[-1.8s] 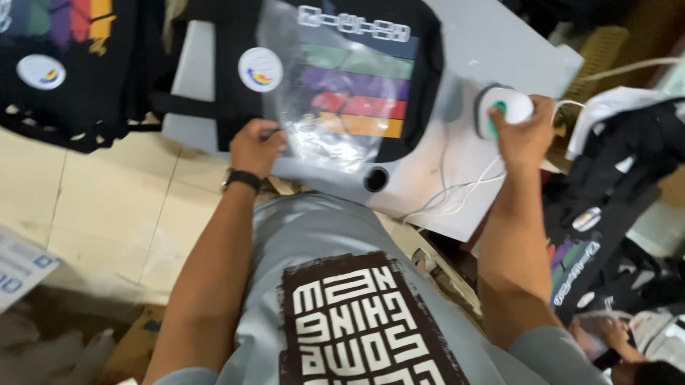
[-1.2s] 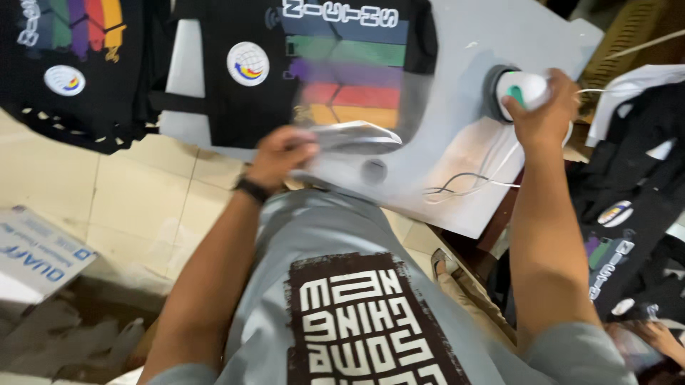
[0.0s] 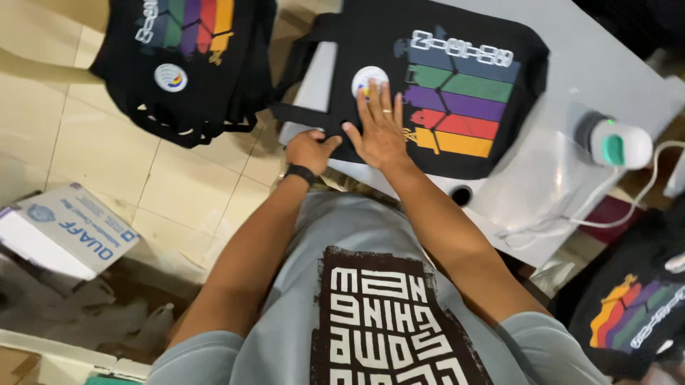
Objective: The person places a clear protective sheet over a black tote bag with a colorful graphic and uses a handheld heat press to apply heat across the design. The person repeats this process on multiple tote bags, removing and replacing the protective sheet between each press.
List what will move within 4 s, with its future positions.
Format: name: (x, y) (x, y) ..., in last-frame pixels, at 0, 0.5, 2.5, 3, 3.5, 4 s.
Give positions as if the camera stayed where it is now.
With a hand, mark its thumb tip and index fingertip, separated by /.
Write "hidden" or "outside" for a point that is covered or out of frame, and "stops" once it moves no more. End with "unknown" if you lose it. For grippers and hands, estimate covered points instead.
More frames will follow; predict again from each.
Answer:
black tote bag with colorful graphic: (437, 94) (409, 81) (180, 5) stops
black tote bag with colorful graphic: (640, 305) (640, 305) (640, 305) (640, 305) (650, 301) (635, 284)
left hand: (341, 138)/(327, 139) (331, 122)/(329, 121) (245, 157)/(241, 152) (346, 181)/(337, 173) (427, 203)/(418, 199) (583, 225)/(580, 215)
right hand: (344, 125)/(359, 90) (406, 160)/(396, 126) (629, 259)/(631, 259) (613, 266)/(622, 266) (617, 266)/(625, 263) (622, 329)/(637, 318)

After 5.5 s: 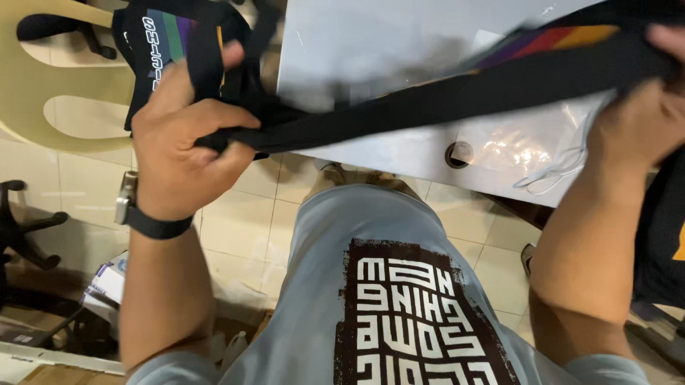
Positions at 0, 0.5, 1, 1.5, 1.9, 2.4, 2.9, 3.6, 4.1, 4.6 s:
black tote bag with colorful graphic: (460, 91) (400, 70) (396, 64) stops
left hand: (230, 127)/(255, 122) (310, 146)/(308, 122) (372, 131)/(369, 98) (373, 131)/(365, 96) (372, 129)/(351, 94) (369, 124)/(354, 97) (370, 129)/(358, 97) (389, 128)/(387, 99) (433, 133)/(441, 98) (447, 152)/(461, 120)
right hand: (643, 55)/(654, 34) (460, 162)/(456, 142) (389, 126)/(397, 92) (377, 105)/(383, 72) (347, 88)/(339, 61) (326, 84)/(312, 78) (371, 107)/(366, 79) (437, 93)/(455, 63) (517, 151)/(543, 137) (470, 167)/(478, 144)

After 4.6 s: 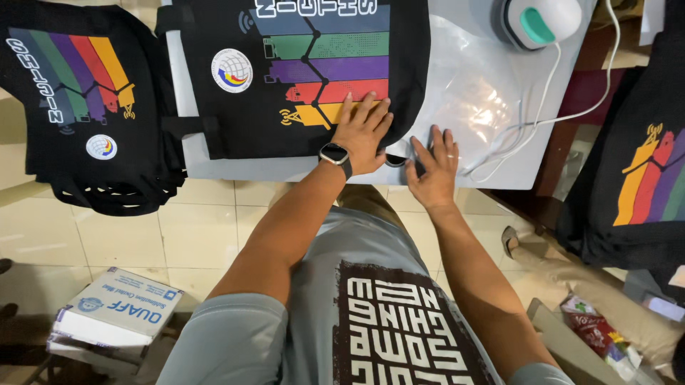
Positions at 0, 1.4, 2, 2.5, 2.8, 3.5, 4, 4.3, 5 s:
white and teal handheld heat press: (544, 18) (544, 18) (544, 18) (548, 37) (368, 103) (375, 93) (384, 51) (378, 53) (380, 11)
clear protective sheet: (471, 94) (412, 78) (331, 66) (324, 57) stops
left hand: (382, 151)/(392, 115) (271, 109)/(345, 112) (290, 102)/(283, 90) (322, 152)/(316, 118) (329, 155)/(324, 123) (333, 158)/(326, 121) stops
right hand: (409, 162)/(413, 138) (426, 171)/(409, 160) (523, 38)/outside (545, 38)/outside (363, 115)/(370, 80) (363, 95)/(380, 75) (372, 57)/(393, 31) (369, 56)/(385, 28) (367, 6)/outside

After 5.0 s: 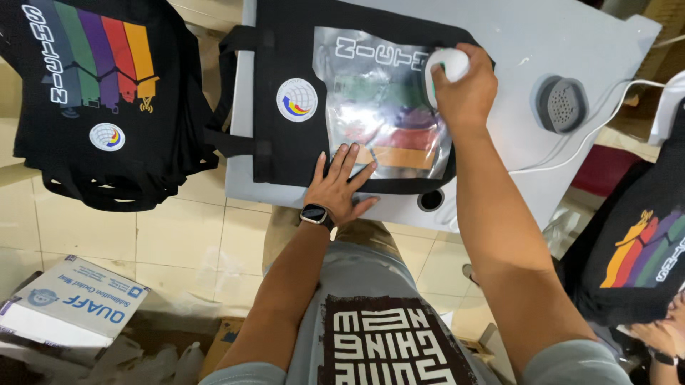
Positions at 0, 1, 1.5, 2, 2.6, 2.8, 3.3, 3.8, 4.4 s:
white and teal handheld heat press: (446, 71) (411, 154) (411, 156) (417, 163) (426, 146) (456, 87) (414, 133) (413, 117) (406, 130)
left hand: (377, 199)/(376, 161) (375, 200)/(376, 163) (375, 198)/(375, 162) (375, 198)/(375, 162) (376, 198)/(377, 161) (375, 200)/(377, 163) (397, 191)/(373, 159) (387, 196)/(371, 159) (390, 197)/(373, 159)
right hand: (438, 65)/(461, 46) (400, 154)/(419, 138) (399, 159)/(421, 143) (405, 164)/(426, 149) (415, 147)/(434, 133) (447, 85)/(470, 68) (403, 138)/(416, 114) (402, 122)/(419, 100) (396, 137)/(409, 110)

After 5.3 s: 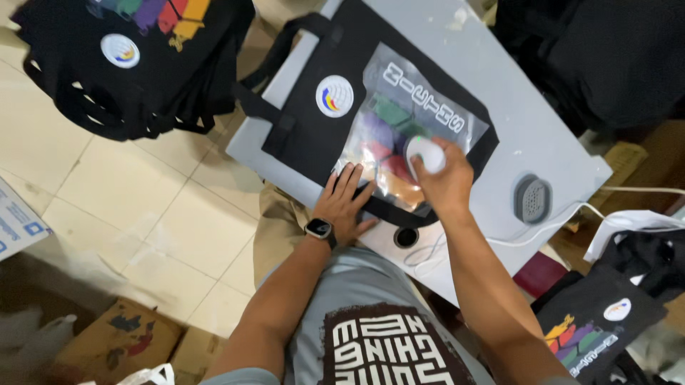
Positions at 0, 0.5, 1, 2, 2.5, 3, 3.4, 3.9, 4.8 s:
white and teal handheld heat press: (425, 156) (418, 98) (416, 116) (395, 134) (387, 130) (385, 112) (396, 61) (412, 74) (395, 90)
left hand: (378, 221)/(376, 181) (378, 211)/(374, 176) (380, 209)/(375, 172) (375, 205)/(367, 172) (373, 203)/(367, 168) (371, 202)/(365, 168) (376, 203)/(367, 169) (374, 202)/(367, 170) (348, 202)/(341, 173)
right hand: (416, 158)/(435, 139) (410, 99)/(431, 80) (405, 123)/(428, 108) (384, 134)/(402, 116) (377, 132)/(397, 112) (377, 118)/(395, 95) (387, 58)/(405, 38) (403, 73)/(425, 52) (387, 90)/(402, 70)

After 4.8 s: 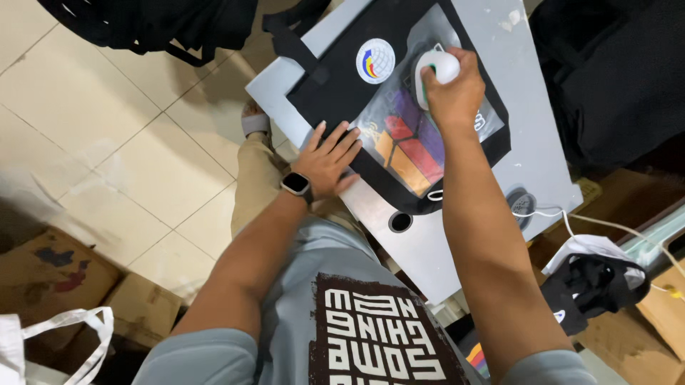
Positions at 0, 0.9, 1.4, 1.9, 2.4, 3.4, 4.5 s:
white and teal handheld heat press: (437, 71) (387, 124) (373, 134) (387, 150) (419, 172) (434, 115) (408, 154)
left hand: (359, 174)/(361, 143) (345, 171)/(355, 139) (343, 173)/(353, 141) (344, 175)/(354, 143) (345, 175)/(356, 145) (359, 192)/(371, 155) (354, 194)/(369, 155)
right hand: (429, 68)/(450, 52) (377, 125)/(400, 109) (363, 138)/(381, 118) (376, 152)/(396, 135) (407, 174)/(427, 160) (424, 115)/(448, 100) (396, 157)/(416, 139)

